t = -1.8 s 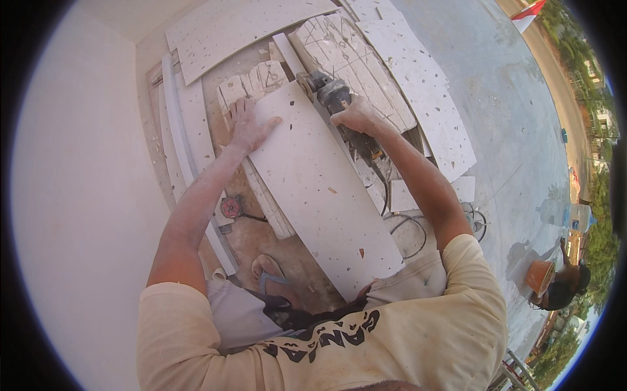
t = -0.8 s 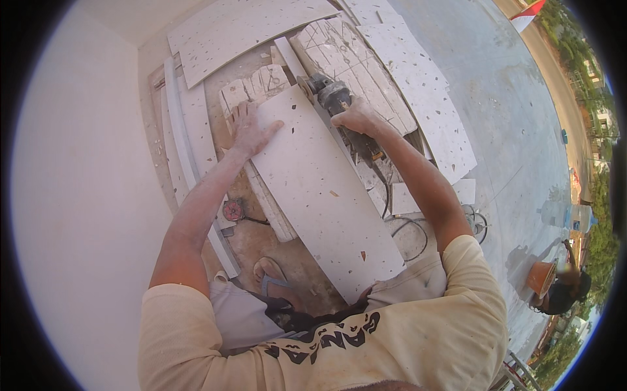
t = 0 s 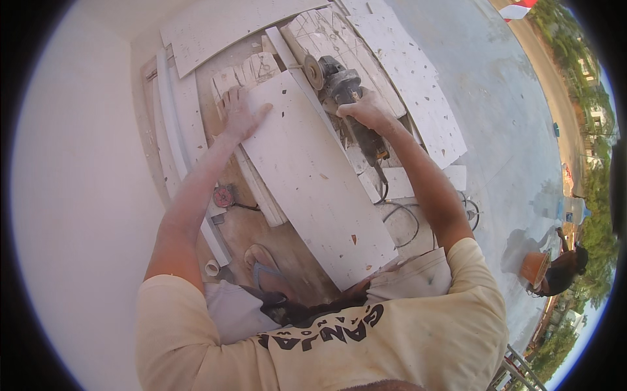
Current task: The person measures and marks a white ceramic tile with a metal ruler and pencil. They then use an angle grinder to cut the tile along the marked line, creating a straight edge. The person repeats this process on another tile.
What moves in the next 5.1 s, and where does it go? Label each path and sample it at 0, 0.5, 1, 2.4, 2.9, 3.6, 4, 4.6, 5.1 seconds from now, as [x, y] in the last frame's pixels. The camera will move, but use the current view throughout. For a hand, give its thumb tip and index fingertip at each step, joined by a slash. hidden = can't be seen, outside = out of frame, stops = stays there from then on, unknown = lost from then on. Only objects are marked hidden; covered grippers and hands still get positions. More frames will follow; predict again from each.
black angle grinder: [352, 108] [366, 114] [376, 106] [381, 88] stops
red and black tape measure: [224, 196] [224, 196] [224, 196] [225, 197] [223, 191] [255, 173] [309, 174] [327, 141] [334, 85]
left hand: [267, 106]/[246, 88] [351, 174]/[345, 148] [391, 171]/[371, 159] [230, 192]/[225, 168] [230, 199]/[216, 178] [274, 171]/[256, 157] [302, 168]/[310, 160] [279, 148]/[276, 152] [224, 113]/[222, 116]
right hand: [341, 113]/[354, 101] [354, 113]/[358, 110] [369, 98]/[366, 105] [371, 96]/[377, 91] [374, 100]/[390, 89] [329, 136]/[339, 104] [304, 190]/[303, 158] [319, 151]/[320, 134] [323, 93]/[338, 74]

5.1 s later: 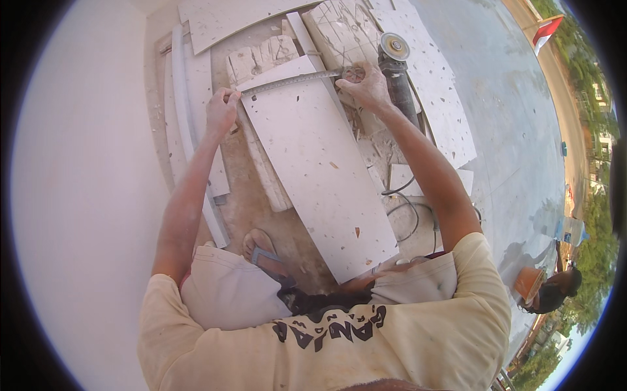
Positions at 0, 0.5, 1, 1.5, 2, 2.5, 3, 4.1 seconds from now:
red and black tape measure: [353, 75] [337, 61] [337, 59] [337, 58] [336, 59] [389, 146] [410, 229] [410, 235]
left hand: [237, 93]/[235, 96] [240, 87]/[237, 91] [241, 85]/[239, 85] [241, 86]/[239, 86] [239, 85]/[237, 86] [281, 185]/[279, 185] [322, 270]/[320, 268] [322, 269]/[346, 267]
right hand: [340, 82]/[356, 65] [328, 68]/[344, 51] [326, 65]/[343, 49] [325, 65]/[342, 48] [323, 64]/[341, 49] [375, 158]/[381, 137] [405, 240]/[404, 225] [405, 245]/[404, 231]

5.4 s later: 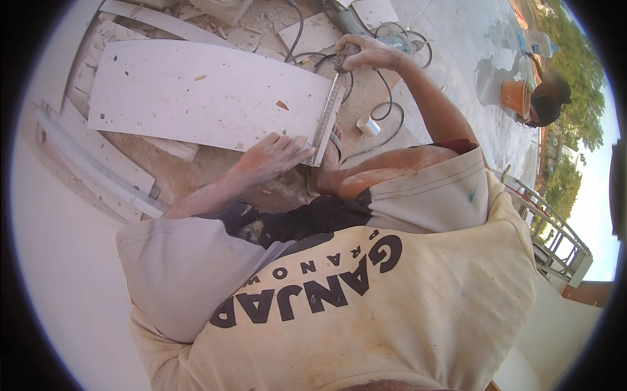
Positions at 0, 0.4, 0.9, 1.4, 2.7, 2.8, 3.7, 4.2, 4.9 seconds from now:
black angle grinder: outside outside outside outside outside outside outside outside [433, 6]
red and black tape measure: [346, 59] [347, 57] [348, 58] [347, 59] [343, 77] [342, 77] [350, 119] stops
long white speckled ceramic tile: [204, 98] [203, 97] [204, 96] [201, 99] [195, 97] [194, 96] [177, 82] [172, 74] [172, 74]
left hand: [287, 159]/[310, 146] [286, 160]/[310, 148] [285, 160]/[309, 147] [282, 163]/[306, 148] [256, 171]/[280, 157] [254, 170]/[278, 156] [206, 162]/[220, 126] [231, 79]/[214, 51] [413, 82]/[391, 34]
right hand: [346, 67]/[339, 50] [348, 66]/[338, 49] [350, 67]/[341, 49] [348, 69]/[339, 52] [347, 86]/[333, 72] [346, 85]/[333, 72] [307, 40]/[314, 28] outside outside

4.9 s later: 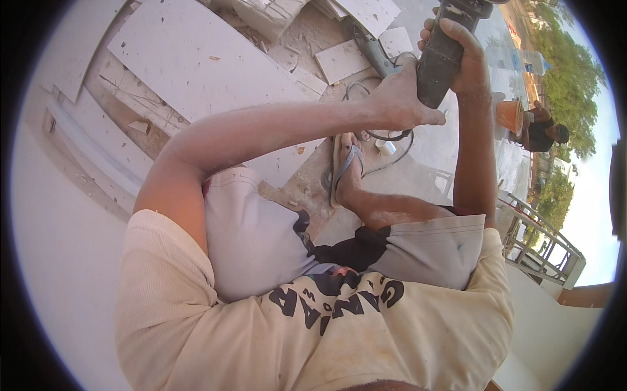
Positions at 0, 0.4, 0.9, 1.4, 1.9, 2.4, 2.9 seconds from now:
black angle grinder: [448, 44] [441, 55] [458, 77] [404, 119] [380, 149] stops
left hand: [438, 117]/[421, 74] [422, 107]/[404, 75] [376, 119]/[355, 94] [330, 178]/[333, 157] [282, 171]/[276, 127] stops
right hand: [447, 21]/[431, 13] [434, 23]/[430, 20] [447, 59]/[446, 56] [392, 131]/[397, 109] [369, 159]/[376, 135] [363, 159]/[374, 136] [363, 159]/[375, 138]

